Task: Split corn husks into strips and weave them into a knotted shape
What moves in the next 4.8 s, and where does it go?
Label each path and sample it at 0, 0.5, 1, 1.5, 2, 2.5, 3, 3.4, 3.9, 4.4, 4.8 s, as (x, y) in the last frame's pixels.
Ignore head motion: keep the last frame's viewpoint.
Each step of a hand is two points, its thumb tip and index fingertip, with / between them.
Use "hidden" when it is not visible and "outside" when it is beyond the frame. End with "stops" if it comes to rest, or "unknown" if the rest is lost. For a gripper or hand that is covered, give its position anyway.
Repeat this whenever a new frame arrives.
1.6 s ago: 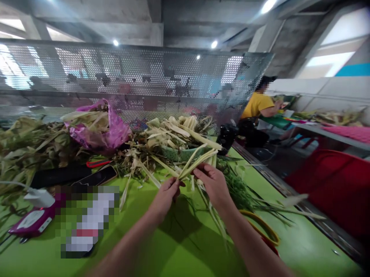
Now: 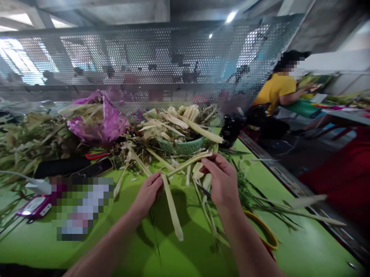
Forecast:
pale green corn husk strip bundle: (166, 175) (157, 169) (146, 168) (161, 176) (169, 180) (159, 172) (158, 171) (172, 178) (159, 175) (156, 176) (161, 177)
left hand: (165, 176)/(166, 186) (156, 171)/(160, 175) (147, 164)/(151, 171) (165, 175)/(166, 182) (172, 183)/(175, 184) (161, 172)/(163, 172) (159, 171)/(163, 172) (172, 187)/(179, 185) (160, 173)/(163, 178) (158, 172)/(161, 176) (161, 174)/(164, 183)
right hand: (203, 158)/(202, 156) (196, 162)/(194, 162) (165, 209)/(159, 215) (183, 169)/(185, 159) (186, 165)/(189, 167) (184, 173)/(187, 176) (179, 172)/(183, 173) (180, 170)/(180, 172) (171, 180)/(168, 175) (161, 190)/(155, 189) (171, 180)/(164, 170)

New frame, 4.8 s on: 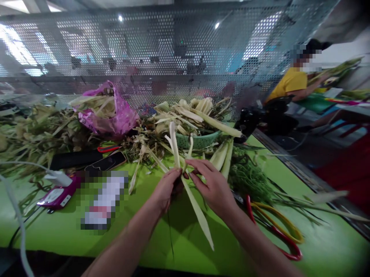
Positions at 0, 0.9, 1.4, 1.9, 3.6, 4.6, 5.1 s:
pale green corn husk strip bundle: (182, 171) (182, 187) (183, 171) (189, 180) (178, 178) (177, 167) (182, 170)
right hand: (194, 174)/(186, 164) (186, 184)/(178, 181) (194, 173)/(188, 171) (192, 174)/(192, 175) (179, 193)/(173, 191) (202, 165)/(203, 155) (192, 176)/(188, 173)

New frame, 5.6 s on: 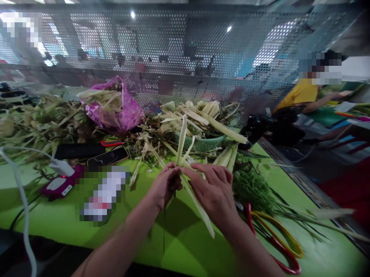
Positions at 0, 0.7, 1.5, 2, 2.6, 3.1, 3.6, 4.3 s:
pale green corn husk strip bundle: (181, 168) (194, 171) (180, 163) (186, 171) (192, 172) (191, 179) (189, 177) (187, 177)
left hand: (181, 168)/(177, 169) (191, 180)/(189, 181) (179, 166)/(178, 171) (185, 171)/(181, 177) (196, 182)/(194, 179) (191, 185)/(188, 186) (186, 186)/(182, 182) (182, 177)/(186, 174)
right hand: (193, 180)/(183, 170) (195, 176)/(194, 174) (187, 182)/(187, 180) (195, 177)/(193, 174) (196, 174)/(200, 174) (213, 170)/(209, 169) (196, 178)/(194, 179) (197, 176)/(196, 179)

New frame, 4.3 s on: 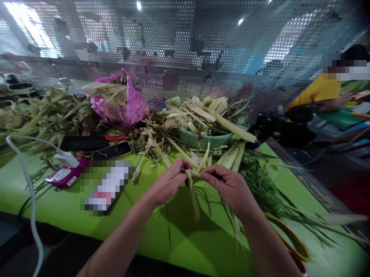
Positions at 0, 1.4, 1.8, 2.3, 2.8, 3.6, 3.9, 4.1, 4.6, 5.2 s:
pale green corn husk strip bundle: (191, 174) (197, 172) (196, 164) (204, 167) (213, 166) (195, 165) (194, 165) (196, 170) (198, 168) (198, 172)
left hand: (187, 173)/(191, 171) (197, 178)/(194, 174) (191, 167)/(189, 165) (196, 174)/(197, 169) (194, 181)/(196, 176) (189, 173)/(189, 177) (186, 173)/(188, 172) (191, 177)/(195, 177) (194, 175)/(198, 175) (203, 186)/(202, 188)
right hand: (203, 173)/(201, 176) (204, 173)/(200, 167) (209, 168)/(211, 166) (199, 171)/(200, 165) (220, 162)/(222, 159) (202, 172)/(202, 159) (201, 172)/(202, 161) (203, 170)/(199, 164) (210, 166)/(206, 165) (202, 172)/(201, 174)

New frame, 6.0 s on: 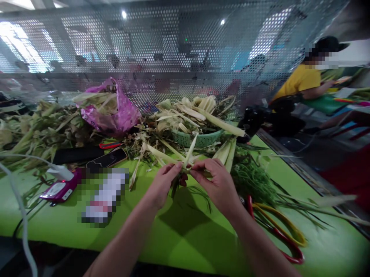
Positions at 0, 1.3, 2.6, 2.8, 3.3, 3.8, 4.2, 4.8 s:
left hand: (182, 163)/(185, 170) (184, 167)/(179, 160) (183, 166)/(184, 172) (186, 168)/(184, 174) (183, 166)/(183, 168) (179, 163)/(178, 170) (190, 171)/(188, 173) (184, 165)/(187, 164)
right hand: (192, 170)/(193, 172) (186, 175)/(187, 179) (197, 164)/(196, 164) (201, 162)/(199, 162) (184, 175)/(185, 177) (187, 173)/(187, 172) (194, 168)/(194, 163) (190, 169)/(190, 165)

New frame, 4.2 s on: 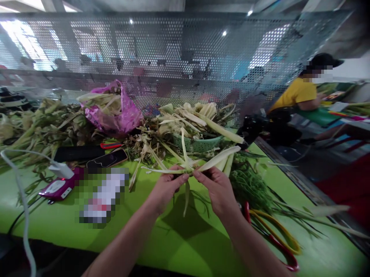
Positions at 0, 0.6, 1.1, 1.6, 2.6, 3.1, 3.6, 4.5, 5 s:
pale green corn husk strip bundle: (188, 168) (188, 168) (187, 172) (187, 172) (190, 175) (190, 179) (184, 168) (177, 166) (184, 165)
left hand: (191, 174)/(188, 177) (185, 169)/(187, 167) (189, 172)/(189, 173) (188, 173)/(186, 178) (194, 180)/(195, 182) (197, 191)/(197, 191) (189, 171)/(189, 173) (179, 166)/(180, 171) (183, 169)/(183, 166)
right hand: (195, 172)/(194, 167) (191, 173)/(190, 168) (188, 177)/(188, 183) (191, 175)/(189, 169) (193, 169)/(192, 166) (189, 169)/(192, 171) (190, 170)/(186, 163) (176, 159)/(172, 152) (188, 163)/(187, 166)

